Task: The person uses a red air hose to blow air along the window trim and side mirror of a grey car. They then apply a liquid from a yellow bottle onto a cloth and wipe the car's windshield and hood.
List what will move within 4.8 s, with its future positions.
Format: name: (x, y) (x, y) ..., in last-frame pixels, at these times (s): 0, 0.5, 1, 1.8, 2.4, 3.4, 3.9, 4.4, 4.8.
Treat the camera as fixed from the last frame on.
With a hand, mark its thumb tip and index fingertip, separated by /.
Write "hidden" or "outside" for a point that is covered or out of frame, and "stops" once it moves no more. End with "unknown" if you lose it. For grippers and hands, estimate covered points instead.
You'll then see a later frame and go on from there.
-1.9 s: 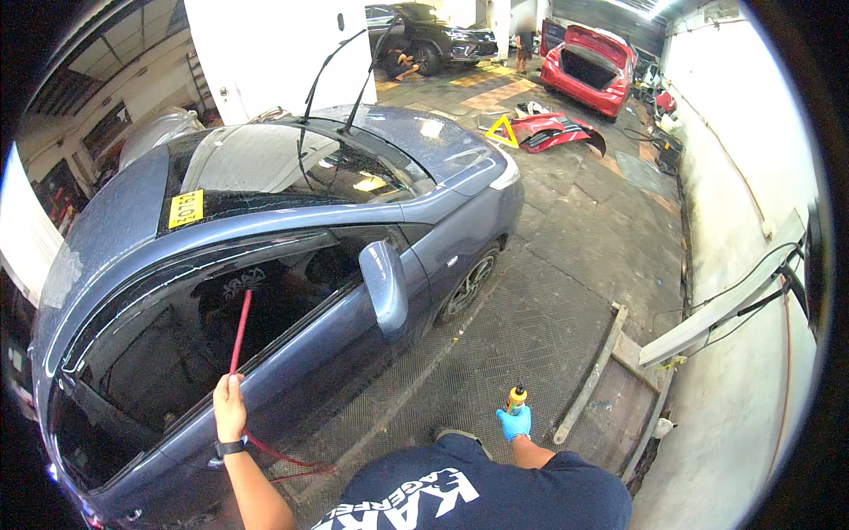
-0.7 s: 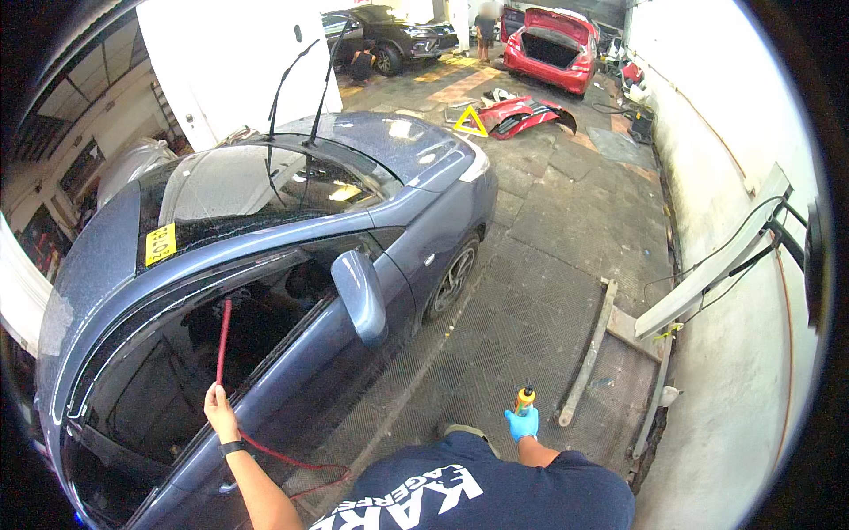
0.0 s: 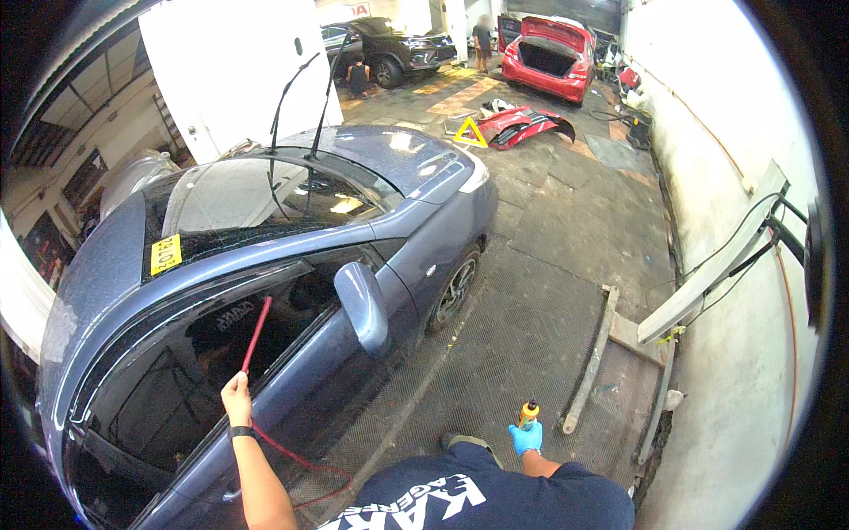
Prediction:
red air hose: (247, 363) (270, 344) (278, 333) (205, 376) (143, 432) (142, 437) (126, 456) (132, 454) (139, 457)
yellow bottle with small cloth: (528, 416) (537, 416) (543, 417) (527, 413) (490, 422) (492, 434) (508, 440) (501, 420) (507, 423)
left hand: (241, 373)/(245, 372) (266, 351)/(266, 352) (276, 341)/(279, 341) (204, 384)/(211, 381) (146, 439)/(149, 432) (144, 446)/(149, 440) (130, 463)/(132, 456) (133, 466)/(136, 460) (143, 467)/(148, 462)
right hand: (510, 427)/(525, 422) (517, 430)/(531, 425) (525, 428)/(537, 426) (508, 428)/(523, 423) (471, 438)/(487, 429) (476, 450)/(491, 438) (491, 454)/(509, 442) (482, 438)/(487, 425) (490, 442)/(497, 430)

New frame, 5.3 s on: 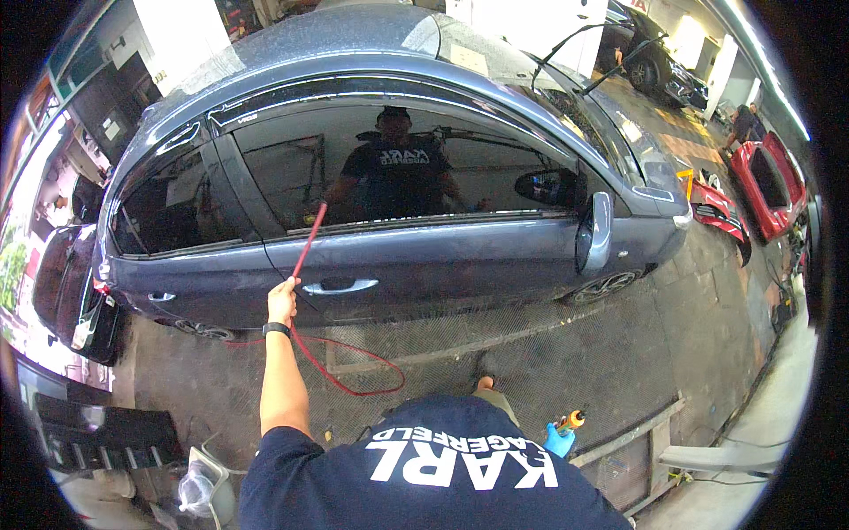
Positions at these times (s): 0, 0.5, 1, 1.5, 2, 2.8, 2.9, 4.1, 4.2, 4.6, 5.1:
red air hose: (297, 270) (307, 274) (382, 243) (488, 215) (510, 222) (518, 253) (522, 264) (521, 276) (516, 284) (526, 260) (522, 282)
yellow bottle with small cloth: (572, 421) (569, 409) (572, 419) (567, 447) (562, 445) (567, 452) (565, 463) (590, 440) (589, 442) (591, 435) (593, 444)
left hand: (287, 276)/(294, 280) (302, 281)/(307, 285) (374, 248)/(371, 251) (480, 220)/(479, 215) (499, 228)/(500, 226) (511, 260)/(513, 255) (513, 269)/(514, 264) (510, 285)/(513, 280) (506, 291)/(509, 287) (518, 268)/(520, 263) (513, 288)/(515, 285)
right hand: (548, 423)/(559, 422) (547, 414)/(560, 407) (549, 421)/(563, 416) (549, 444)/(558, 449) (545, 438)/(554, 448) (547, 450)/(563, 456) (546, 461)/(561, 466) (571, 440)/(584, 445) (571, 443)/(584, 447) (575, 437)/(586, 438) (574, 441)/(581, 443)

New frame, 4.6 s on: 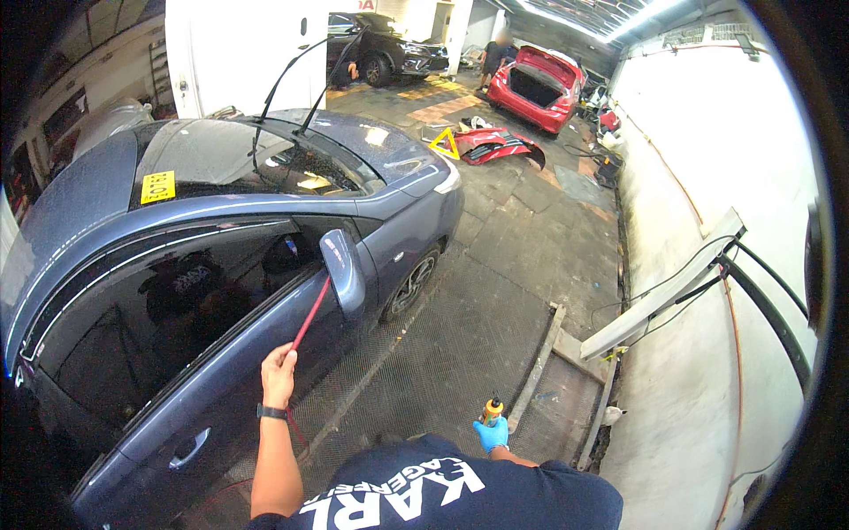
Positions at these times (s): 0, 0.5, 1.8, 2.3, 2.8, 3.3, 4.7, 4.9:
red air hose: (297, 341) (307, 362) (307, 313) (309, 353) (299, 355) (302, 354) (287, 354) (289, 341)
yellow bottle with small cloth: (491, 412) (499, 417) (497, 408) (498, 414) (498, 408) (485, 411) (486, 400) (482, 393)
left hand: (294, 353)/(295, 346) (302, 373)/(304, 367) (307, 323)/(306, 317) (305, 362)/(306, 357) (294, 365)/(295, 359) (298, 363)/(295, 354) (285, 368)/(282, 357) (285, 355)/(284, 345)
right hand: (478, 425)/(489, 417) (480, 429)/(488, 425) (480, 424)/(487, 412) (480, 430)/(488, 420) (480, 425)/(488, 413) (467, 425)/(478, 416) (473, 412)/(488, 407) (469, 405)/(484, 402)

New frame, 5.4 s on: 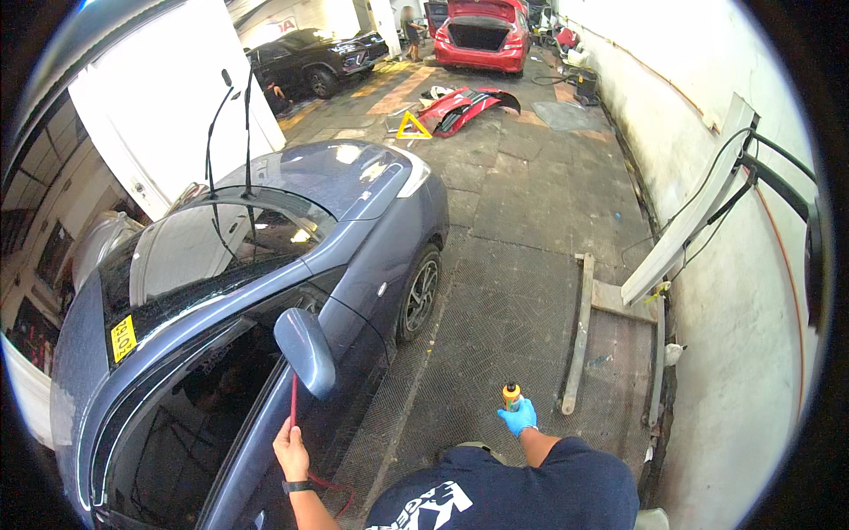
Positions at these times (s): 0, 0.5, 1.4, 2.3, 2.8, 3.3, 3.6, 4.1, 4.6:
red air hose: (293, 415) (293, 413) (304, 428) (291, 440) (283, 421) (285, 261) (265, 386) (283, 298) (258, 344)
yellow bottle with small cloth: (512, 396) (513, 399) (520, 396) (531, 404) (533, 406) (535, 405) (525, 408) (521, 402) (538, 397)
left hand: (295, 428)/(292, 417) (298, 426)/(296, 416) (306, 441)/(304, 432) (291, 454)/(288, 449) (281, 434)/(280, 428) (272, 265)/(276, 267) (257, 318)/(263, 315) (279, 313)/(284, 306) (266, 363)/(257, 345)
right hand: (500, 414)/(514, 402) (503, 415)/(516, 404) (507, 415)/(520, 403) (521, 422)/(537, 411) (518, 423)/(533, 413) (519, 421)/(531, 412) (512, 424)/(525, 415) (509, 419)/(524, 409) (520, 417)/(529, 409)

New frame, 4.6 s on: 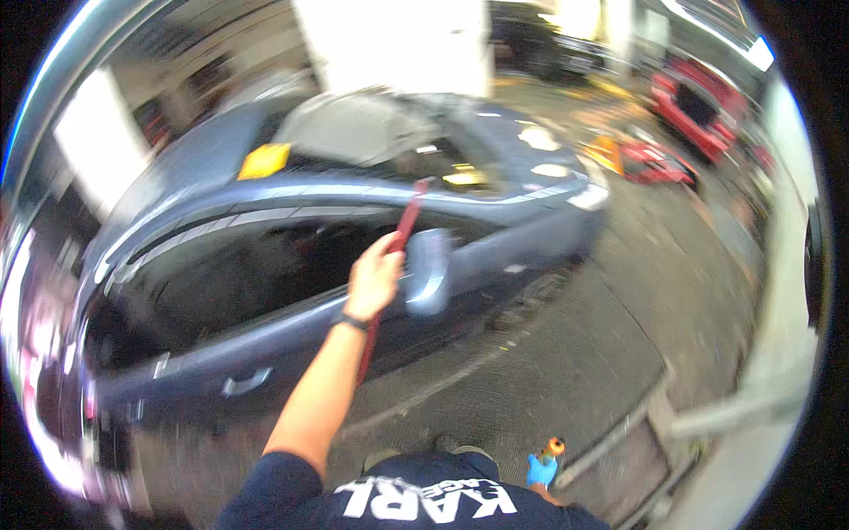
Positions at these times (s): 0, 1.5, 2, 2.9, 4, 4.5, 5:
red air hose: (401, 238) (321, 479) (352, 511) outside (173, 475) (171, 476) (192, 509)
yellow bottle with small cloth: (553, 450) (557, 422) (496, 395) (331, 416) (159, 424) (136, 442) (130, 474)
left hand: (397, 258)/(398, 238) outside outside outside outside outside (260, 529)/outside
right hand: (527, 455)/(538, 454) (542, 438)/(555, 426) (490, 413)/(495, 396) (336, 436)/(328, 415) (165, 437)/(160, 424) (142, 454)/(137, 447) (137, 481)/(135, 480)

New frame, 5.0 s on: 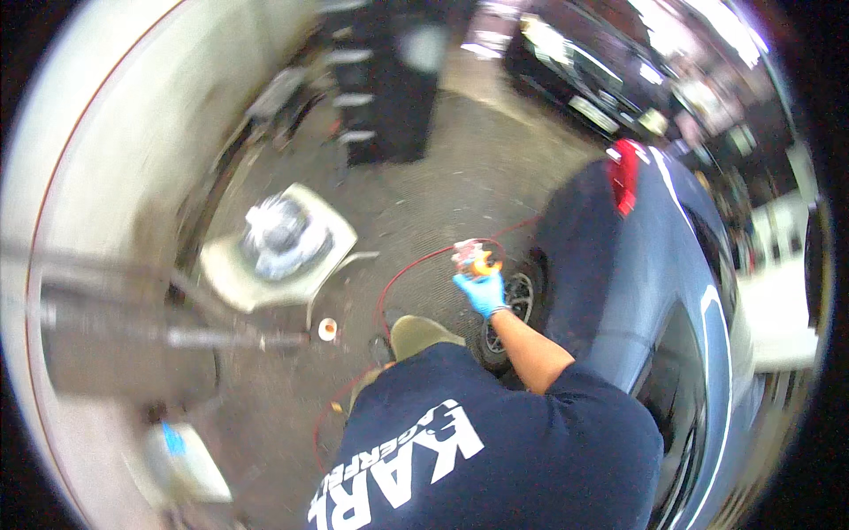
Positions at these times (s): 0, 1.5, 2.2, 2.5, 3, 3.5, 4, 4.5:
red air hose: (391, 282) (336, 398) (356, 363) (323, 410) outside outside outside (267, 480)
yellow bottle with small cloth: (479, 261) (466, 314) (402, 414) (408, 461) (394, 476) (328, 436) (288, 499) (283, 524)
left hand: (304, 474)/(299, 471) outside outside outside outside outside outside outside
right hand: (457, 278)/(463, 263) (441, 320)/(460, 296) (379, 417)/(395, 403) (383, 464)/(399, 450) (376, 481)/(385, 466) (315, 445)/(318, 426) (275, 498)/(277, 486) (277, 527)/(280, 519)

